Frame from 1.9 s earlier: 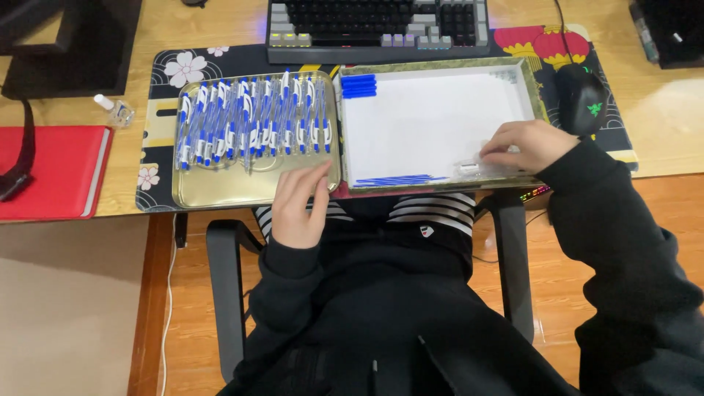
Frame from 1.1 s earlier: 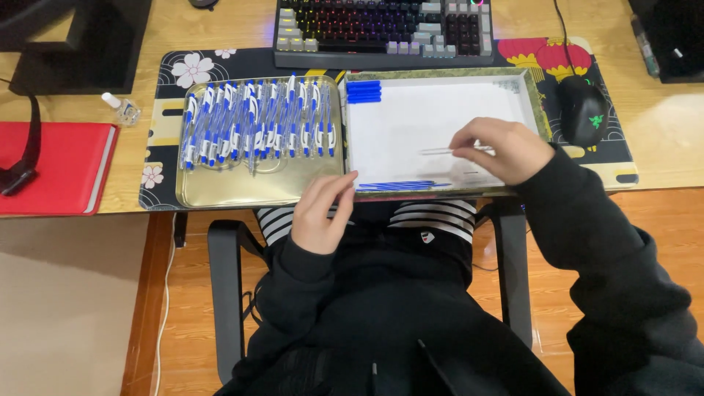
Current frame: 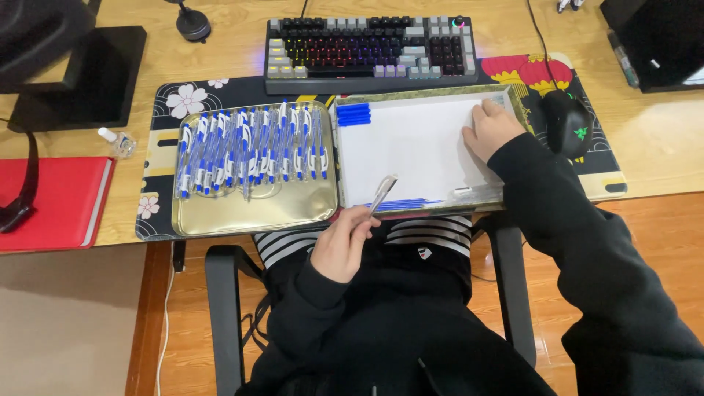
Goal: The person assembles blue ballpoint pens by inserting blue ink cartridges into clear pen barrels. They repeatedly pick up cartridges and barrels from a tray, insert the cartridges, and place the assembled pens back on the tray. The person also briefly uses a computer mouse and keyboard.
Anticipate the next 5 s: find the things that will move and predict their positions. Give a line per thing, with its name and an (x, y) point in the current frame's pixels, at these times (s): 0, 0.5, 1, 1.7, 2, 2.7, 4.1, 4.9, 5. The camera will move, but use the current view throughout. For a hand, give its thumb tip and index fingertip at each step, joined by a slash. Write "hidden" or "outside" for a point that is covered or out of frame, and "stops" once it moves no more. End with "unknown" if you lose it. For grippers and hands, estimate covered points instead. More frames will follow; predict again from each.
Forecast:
clear pen barrel: (381, 197) (376, 197) (378, 197) (385, 214) (389, 225) (388, 234) (382, 231) (391, 233) (391, 234)
left hand: (366, 225)/(369, 216) (363, 225)/(368, 216) (365, 227)/(374, 211) (383, 240)/(384, 208) (385, 237)/(392, 220) (390, 240)/(392, 222) (387, 238)/(387, 221) (394, 242)/(394, 226) (393, 241)/(395, 226)
right hand: (463, 131)/(475, 111) (478, 118)/(483, 112) (483, 119)/(484, 115) (478, 129)/(475, 125) (486, 122)/(480, 115) (401, 220)/(392, 217) (463, 141)/(467, 134) (413, 209)/(413, 203) (411, 210)/(412, 205)

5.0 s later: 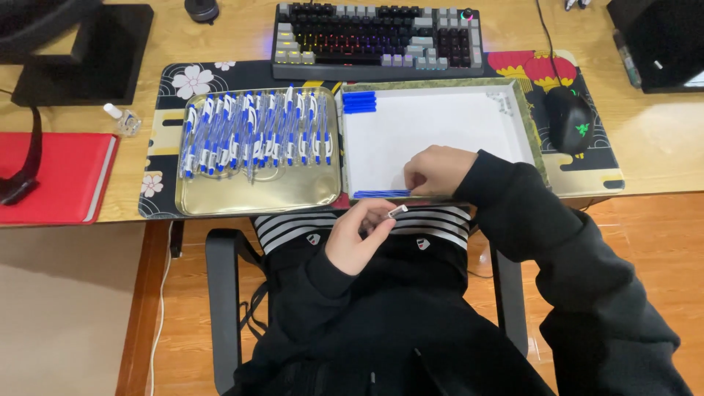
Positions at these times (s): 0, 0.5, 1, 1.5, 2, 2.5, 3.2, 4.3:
clear pen barrel: (389, 215) (382, 213) (376, 210) (371, 214) (355, 212) (348, 220) (358, 225) (349, 209)
blue ink cartridge: hidden (381, 162) (396, 159) (368, 255) (371, 242) (373, 230) (396, 222) hidden
left hand: (392, 222)/(394, 207) (389, 220)/(383, 206) (383, 213)/(389, 195) (382, 216)/(385, 200) (365, 212)/(369, 197) (366, 213)/(371, 209) (382, 222)/(382, 220) (369, 205)/(367, 199)
right hand: (410, 194)/(411, 190) (411, 172)/(409, 168) (414, 180)/(396, 167) (403, 212)/(388, 205) (350, 249)/(347, 247) (383, 235)/(371, 227) (414, 224)/(403, 218) (365, 149)/(356, 124)

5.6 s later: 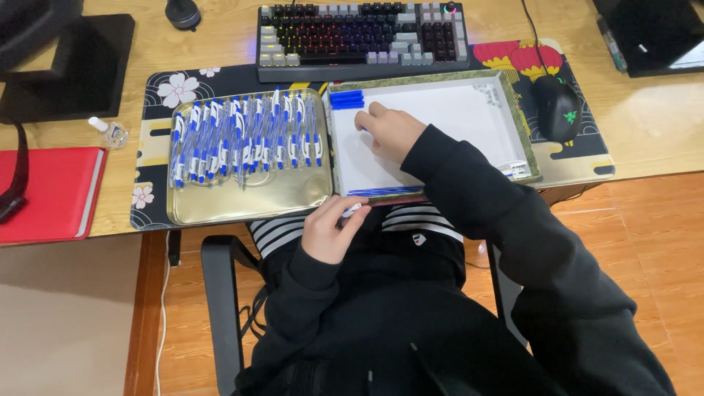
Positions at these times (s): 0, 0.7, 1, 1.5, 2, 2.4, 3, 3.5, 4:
blue pen grip: (361, 128) (372, 184) (376, 191) (381, 188) (365, 192) (369, 193) stops
left hand: (368, 209)/(369, 202) (352, 200)/(358, 190) (352, 202)/(356, 199) (360, 206)/(363, 204) (354, 204)/(362, 200) (358, 206)/(367, 200) stops
right hand: (375, 138)/(363, 126) (357, 193)/(353, 189) (359, 189)/(354, 197) (359, 194)/(353, 196) (401, 161)/(388, 142) (545, 101)/(565, 73) (550, 109)/(567, 87) stops

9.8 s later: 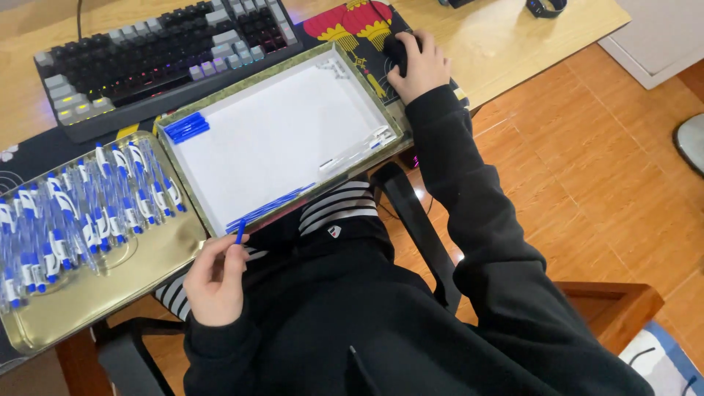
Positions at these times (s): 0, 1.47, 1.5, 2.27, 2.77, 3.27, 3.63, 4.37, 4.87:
clear pen barrel: (232, 253) (254, 245) (255, 243) (234, 263) (236, 262) (238, 261) stops
blue pen grip: (241, 231) (264, 230) (265, 229) (258, 239) (259, 237) (261, 236) stops
black fitness band: (546, 7) hidden hidden (328, 123) (310, 143) (319, 147) (324, 147) (322, 149) (479, 2)
left hand: (236, 246)/(243, 237) (262, 234)/(267, 233) (262, 233)/(267, 233) (247, 249)/(252, 241) (247, 248)/(255, 240) (250, 247)/(258, 239) stops
right hand: (396, 67)/(400, 39) (527, 41)/(527, 40) (527, 41)/(527, 40) (341, 152)/(329, 141) (312, 176)/(301, 185) (319, 185)/(310, 188) (332, 181)/(320, 190) (346, 176)/(322, 189) (459, 10)/(470, 14)

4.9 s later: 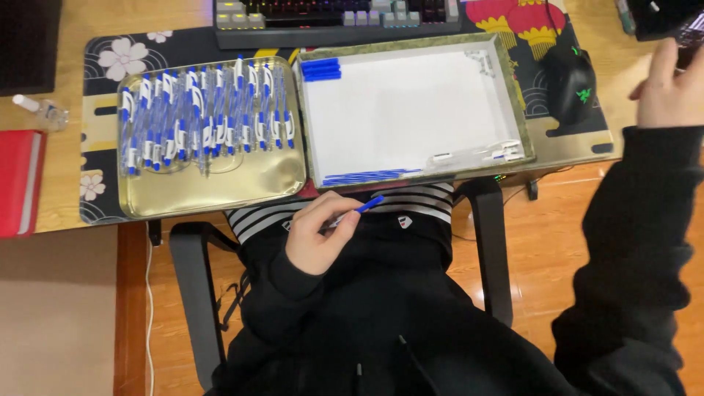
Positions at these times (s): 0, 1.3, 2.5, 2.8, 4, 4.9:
clear pen barrel: (340, 219) (340, 219) (356, 233) (357, 228) (246, 177) hidden
blue pen grip: (371, 205) (368, 202) (383, 224) (372, 222) hidden hidden
black fitness band: (689, 46) (652, 84) (652, 84) (652, 84) hidden hidden
left hand: (356, 213)/(363, 208) (357, 214)/(365, 210) (375, 229)/(379, 219) (373, 226)/(374, 215) (263, 187)/(238, 154) (262, 91)/(254, 87)
right hand: (662, 47)/(668, 55) (509, 89)/(499, 91) (390, 225)/(391, 216) (381, 229)/(369, 217) (397, 210)/(386, 207) (450, 162)/(440, 156)

